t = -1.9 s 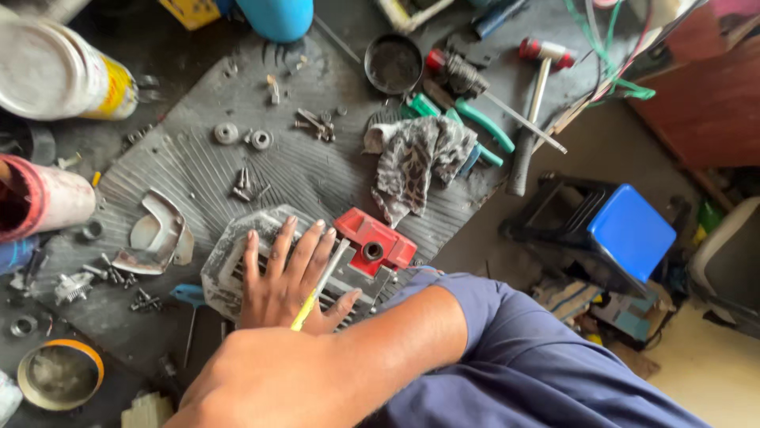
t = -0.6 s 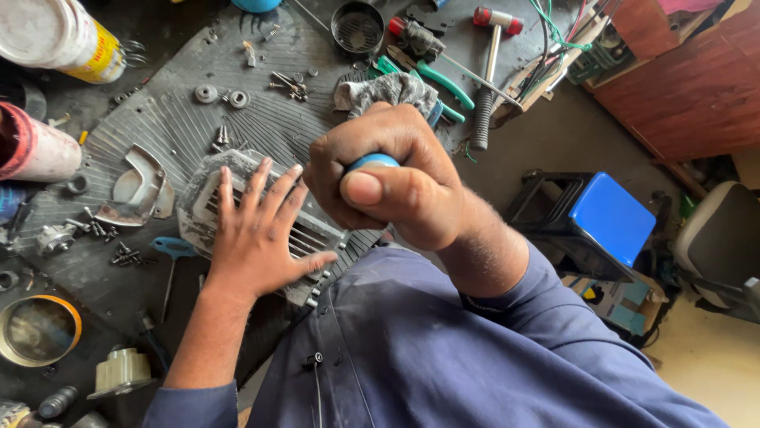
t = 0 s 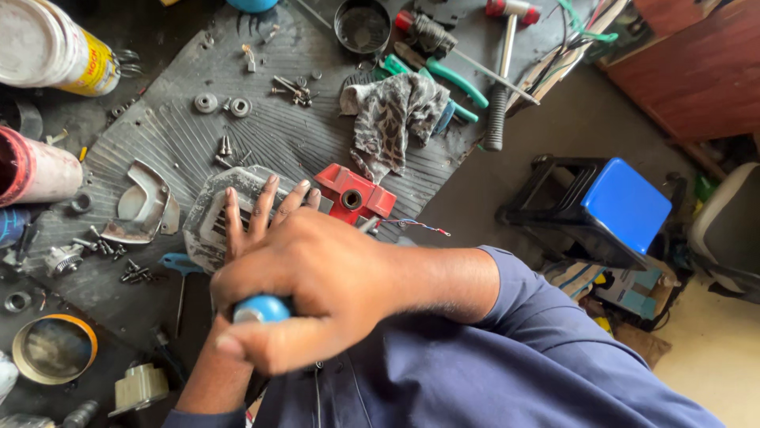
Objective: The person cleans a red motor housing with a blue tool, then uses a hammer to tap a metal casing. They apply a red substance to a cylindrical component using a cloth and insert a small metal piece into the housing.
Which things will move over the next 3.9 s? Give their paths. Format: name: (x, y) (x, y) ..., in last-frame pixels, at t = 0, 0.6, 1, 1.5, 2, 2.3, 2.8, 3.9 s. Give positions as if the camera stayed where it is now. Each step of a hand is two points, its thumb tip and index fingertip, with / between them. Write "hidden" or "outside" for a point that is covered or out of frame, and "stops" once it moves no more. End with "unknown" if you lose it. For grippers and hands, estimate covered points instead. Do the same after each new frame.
grey slotted metal casing: (243, 218) (264, 227) (270, 237) (222, 219) (267, 234) (265, 235) (265, 237) (264, 230)
blue-handled screwdriver: (266, 309) (340, 245) (488, 198) (275, 237) (301, 231) (300, 272) (283, 289) (291, 230)
left hand: (315, 241)/(316, 193) (340, 274)/(312, 197) (347, 268)/(305, 192) (330, 252)/(299, 200) (345, 262)/(303, 209) (361, 277)/(308, 217) (352, 274)/(308, 224) (258, 269)/(212, 253)
right hand: (244, 353)/(253, 324) (209, 222)/(237, 128) (451, 271)/(392, 254) (243, 283)/(251, 266) (239, 338)/(249, 313) (239, 344)/(255, 326) (205, 353)/(225, 337) (217, 378)/(255, 347)

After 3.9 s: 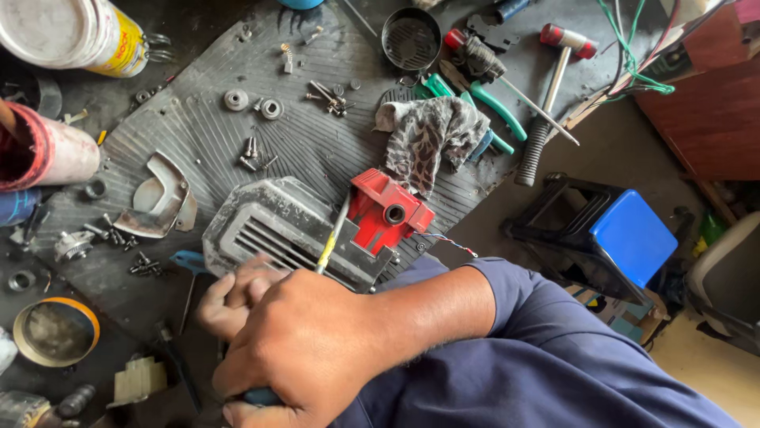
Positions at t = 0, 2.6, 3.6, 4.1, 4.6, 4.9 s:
red motor housing: (388, 212) (388, 212) (430, 162) (503, 177) (429, 212) (415, 233)
left hand: (276, 281)/(230, 258) (387, 272)/(313, 233) (377, 263)/(308, 225) (285, 307)/(237, 315) (298, 288)/(240, 280) (283, 298)/(229, 288)
right hand: (240, 416)/(278, 382) (389, 161)/(352, 101) (475, 173)/(427, 127) (477, 202)/(474, 139) (440, 245)/(404, 193) (417, 247)/(388, 205)

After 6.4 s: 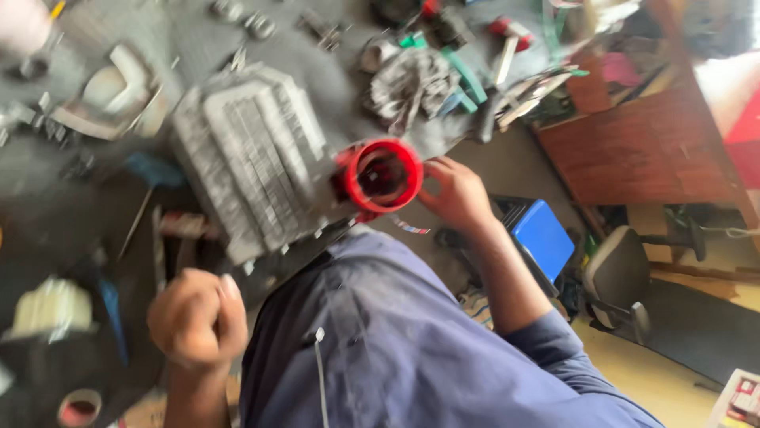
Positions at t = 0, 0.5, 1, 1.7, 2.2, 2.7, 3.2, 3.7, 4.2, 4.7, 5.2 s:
red motor housing: (380, 177) (370, 183) (370, 181) (384, 171) (384, 171) (384, 171) (382, 171) (411, 183) (409, 173) stops
red screwdriver with cloth-wrapped handle: (449, 26) (449, 26) outside (544, 31) (536, 92) (590, 65) (522, 77) (514, 112) (532, 102) (555, 82) (580, 91)
left hand: (228, 273)/(221, 294) (397, 212)/(379, 155) (418, 189)/(368, 129) (480, 135)/(467, 138) (482, 165)/(471, 167) (462, 168)/(466, 145) (411, 153)/(408, 135) (423, 152)/(426, 136) (416, 155)/(432, 104) (409, 161)/(419, 138) (400, 163)/(409, 140)
right hand: (418, 190)/(418, 170) (476, 49)/(479, 40) (471, 6)/outside (544, 19)/outside (567, 9)/outside outside (653, 70)/outside (622, 104)/(573, 58) (672, 101)/(556, 124) (667, 94)/(566, 136) (665, 101)/(573, 132)

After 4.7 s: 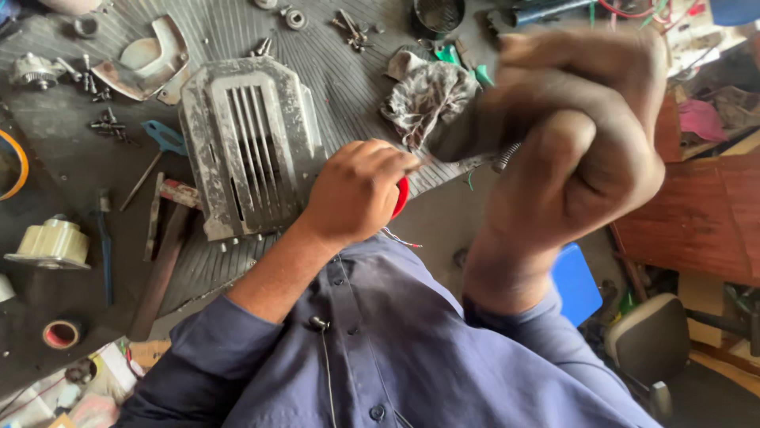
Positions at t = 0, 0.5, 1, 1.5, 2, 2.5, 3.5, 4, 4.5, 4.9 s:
red motor housing: (395, 194) (397, 196) (394, 195) (394, 193) (396, 197) (398, 194) (406, 188) (411, 185) (356, 166) (402, 210)
red screwdriver with cloth-wrapped handle: (463, 137) (472, 147) (479, 135) (497, 158) (522, 192) (487, 147) (495, 170) (486, 164) (461, 145) (451, 137)
left hand: (398, 178)/(413, 158) (391, 179)/(404, 158) (384, 172)/(399, 156) (385, 170)/(403, 154) (387, 167)/(407, 147) (387, 166)/(405, 144) (572, 175)/(515, 120) (499, 187)/(467, 143) (444, 193)/(456, 142) (439, 176)/(417, 153)
right hand: (598, 175)/(509, 193) (590, 183)/(513, 191) (508, 144)/(490, 163) (574, 149)/(533, 156) (622, 144)/(578, 150) (606, 163)/(487, 149) (466, 156)/(423, 140) (418, 191)/(402, 137) (410, 169)/(401, 160) (400, 179)/(404, 157)

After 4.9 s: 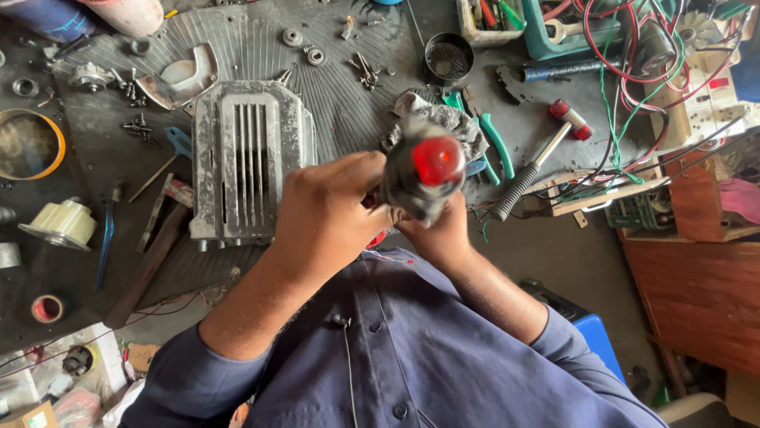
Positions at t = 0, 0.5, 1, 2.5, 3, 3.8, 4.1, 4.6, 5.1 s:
red motor housing: (374, 238) (371, 235) (350, 221) (350, 221) (350, 221) (350, 221) (329, 222) (298, 224) (314, 233)
red screwdriver with cloth-wrapped handle: (424, 170) (412, 128) (469, 140) (413, 94) (338, 123) (342, 169) (245, 186) (252, 182) (258, 177)
long dark screw: hidden hidden hidden (317, 215) (293, 219) (305, 224) (298, 222) (309, 222) (322, 209)
left hand: (409, 206)/(389, 181) (415, 204)/(378, 172) (369, 214)/(366, 194) (330, 217)/(332, 196) (320, 213)/(311, 197) (331, 221)/(326, 200) (320, 221)/(322, 199) (324, 225)/(336, 205) (339, 218)/(338, 204)
right hand: (388, 211)/(394, 189) (382, 204)/(388, 184) (382, 201)/(383, 183) (353, 202)/(350, 188) (323, 205)/(318, 186) (357, 241)/(369, 133) (264, 218)/(247, 117) (291, 202)/(284, 226) (283, 135)/(267, 158)

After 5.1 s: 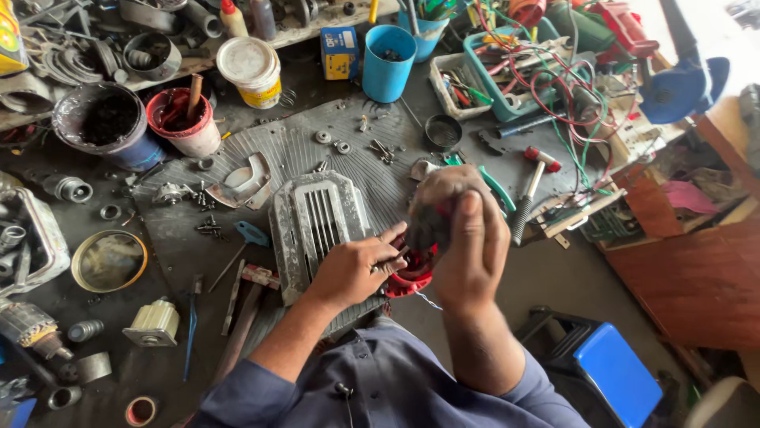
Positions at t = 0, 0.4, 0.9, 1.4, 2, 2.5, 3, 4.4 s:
red motor housing: (407, 273) (403, 283) (420, 274) (413, 277) (417, 272) (405, 256) (393, 240) (413, 273)
red screwdriver with cloth-wrapped handle: (432, 224) (430, 234) (426, 230) (419, 227) (412, 230) (418, 258) (423, 263) (405, 220)
left hand: (402, 267)/(396, 257) (401, 267)/(392, 253) (401, 264)/(410, 254) (404, 265)/(398, 261) (396, 264)/(395, 258) (405, 280)/(407, 261) (397, 273)/(395, 264) (399, 259)/(399, 241)
right hand: (464, 195)/(421, 215) (405, 236)/(420, 212) (504, 208)/(415, 198) (437, 292)/(425, 179) (416, 227)/(407, 180) (418, 307)/(384, 232) (406, 268)/(413, 250) (400, 260)/(398, 246)

